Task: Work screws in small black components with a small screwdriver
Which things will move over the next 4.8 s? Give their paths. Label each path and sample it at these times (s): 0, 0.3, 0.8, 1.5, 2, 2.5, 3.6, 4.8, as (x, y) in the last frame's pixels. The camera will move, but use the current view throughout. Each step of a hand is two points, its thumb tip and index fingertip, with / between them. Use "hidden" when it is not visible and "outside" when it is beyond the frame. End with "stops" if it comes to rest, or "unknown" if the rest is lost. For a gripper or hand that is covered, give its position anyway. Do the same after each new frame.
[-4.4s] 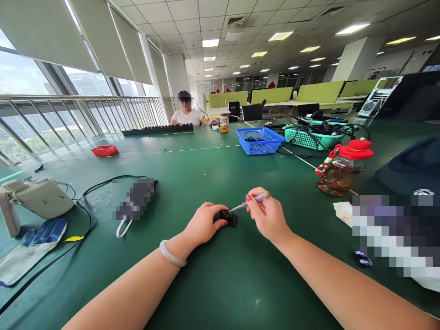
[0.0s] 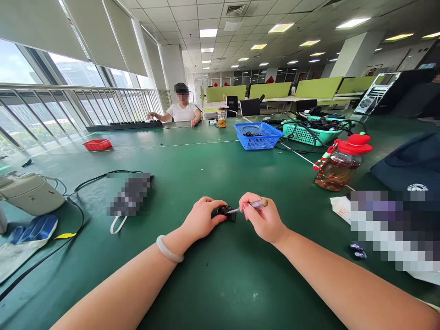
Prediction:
small silver screwdriver: (247, 207) (234, 239) (251, 201) (251, 205) (247, 215) (236, 227) (231, 246) (250, 209)
right hand: (245, 204)/(244, 214) (232, 235)/(231, 239) (248, 198)/(249, 210) (243, 193)/(248, 212) (235, 210)/(247, 225) (223, 223)/(232, 231) (220, 243)/(231, 246) (246, 196)/(249, 216)

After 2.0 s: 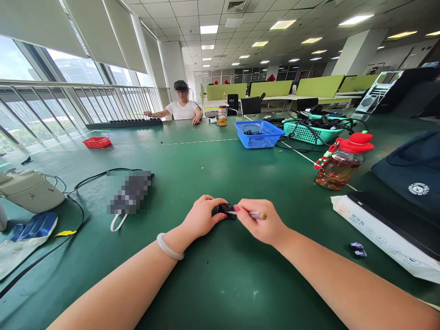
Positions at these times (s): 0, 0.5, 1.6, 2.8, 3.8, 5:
small silver screwdriver: (247, 214) (236, 226) (231, 244) (251, 207) (251, 208) (255, 212)
right hand: (236, 208)/(247, 223) (224, 221)/(232, 229) (220, 241)/(231, 244) (247, 194)/(249, 215) (247, 195)/(251, 216) (247, 205)/(251, 220)

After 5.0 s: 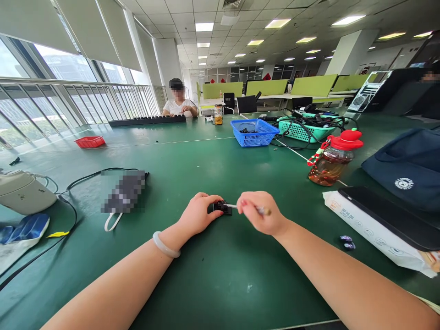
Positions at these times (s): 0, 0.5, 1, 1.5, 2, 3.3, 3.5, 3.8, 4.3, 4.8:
small silver screwdriver: (247, 208) (247, 200) (228, 240) (243, 208) (245, 182) (243, 185) (240, 187) (246, 186) (238, 193) (231, 195)
small black insert piece: hidden hidden hidden (224, 196) (233, 189) stops
right hand: (240, 201)/(244, 216) (243, 188)/(244, 208) (218, 229)/(227, 234) (237, 202)/(238, 214) (244, 178)/(248, 182) (242, 183)/(249, 171) (235, 187)/(244, 173) (244, 184)/(251, 168) (237, 191)/(239, 180) (236, 194)/(227, 185)

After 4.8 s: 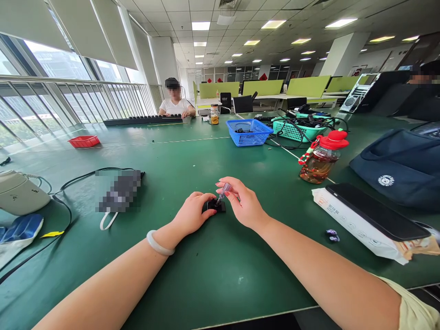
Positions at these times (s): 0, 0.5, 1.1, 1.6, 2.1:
small silver screwdriver: (223, 192) (226, 190) (244, 174) (236, 186) (247, 181)
left hand: (214, 211)/(217, 200) (214, 207)/(218, 196) (203, 202)/(209, 197) (223, 213)/(223, 195) (223, 216)/(226, 209)
right hand: (228, 192)/(219, 183) (228, 189)/(223, 178) (246, 175)/(247, 174) (238, 183)/(242, 179) (251, 176)/(256, 171)

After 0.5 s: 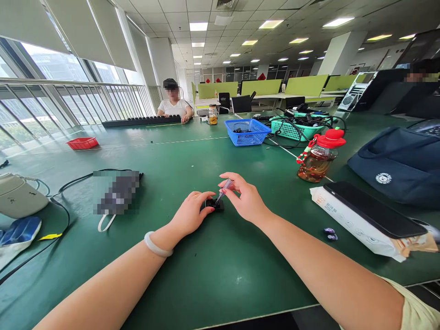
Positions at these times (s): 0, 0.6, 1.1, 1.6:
small silver screwdriver: (223, 191) (241, 174) (233, 187) (244, 182)
black plastic component with flat base: (214, 204) (214, 204) (215, 208) (215, 214)
left hand: (212, 207)/(216, 196) (200, 202)/(207, 197) (220, 214)/(221, 195) (221, 217)/(223, 210)
right hand: (225, 190)/(220, 179) (243, 176)/(244, 174) (235, 183)/(239, 180) (248, 176)/(253, 171)

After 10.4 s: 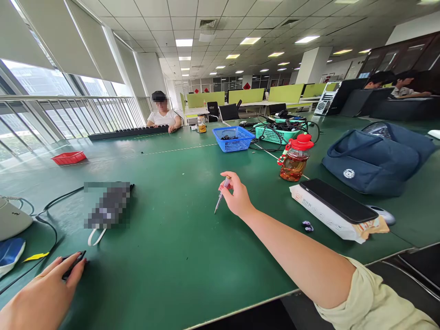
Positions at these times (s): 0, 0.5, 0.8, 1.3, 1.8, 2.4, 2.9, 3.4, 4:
small silver screwdriver: (221, 194) (221, 194) (221, 194) (216, 194) (219, 189) (210, 199) (213, 197) (214, 200) (215, 194)
right hand: (222, 188)/(221, 177) (222, 188)/(221, 177) (222, 187)/(220, 177) (215, 196)/(210, 181) (219, 185)/(222, 176) (210, 201)/(207, 198) (209, 197)/(213, 197) (206, 200)/(213, 201) (210, 191)/(216, 195)

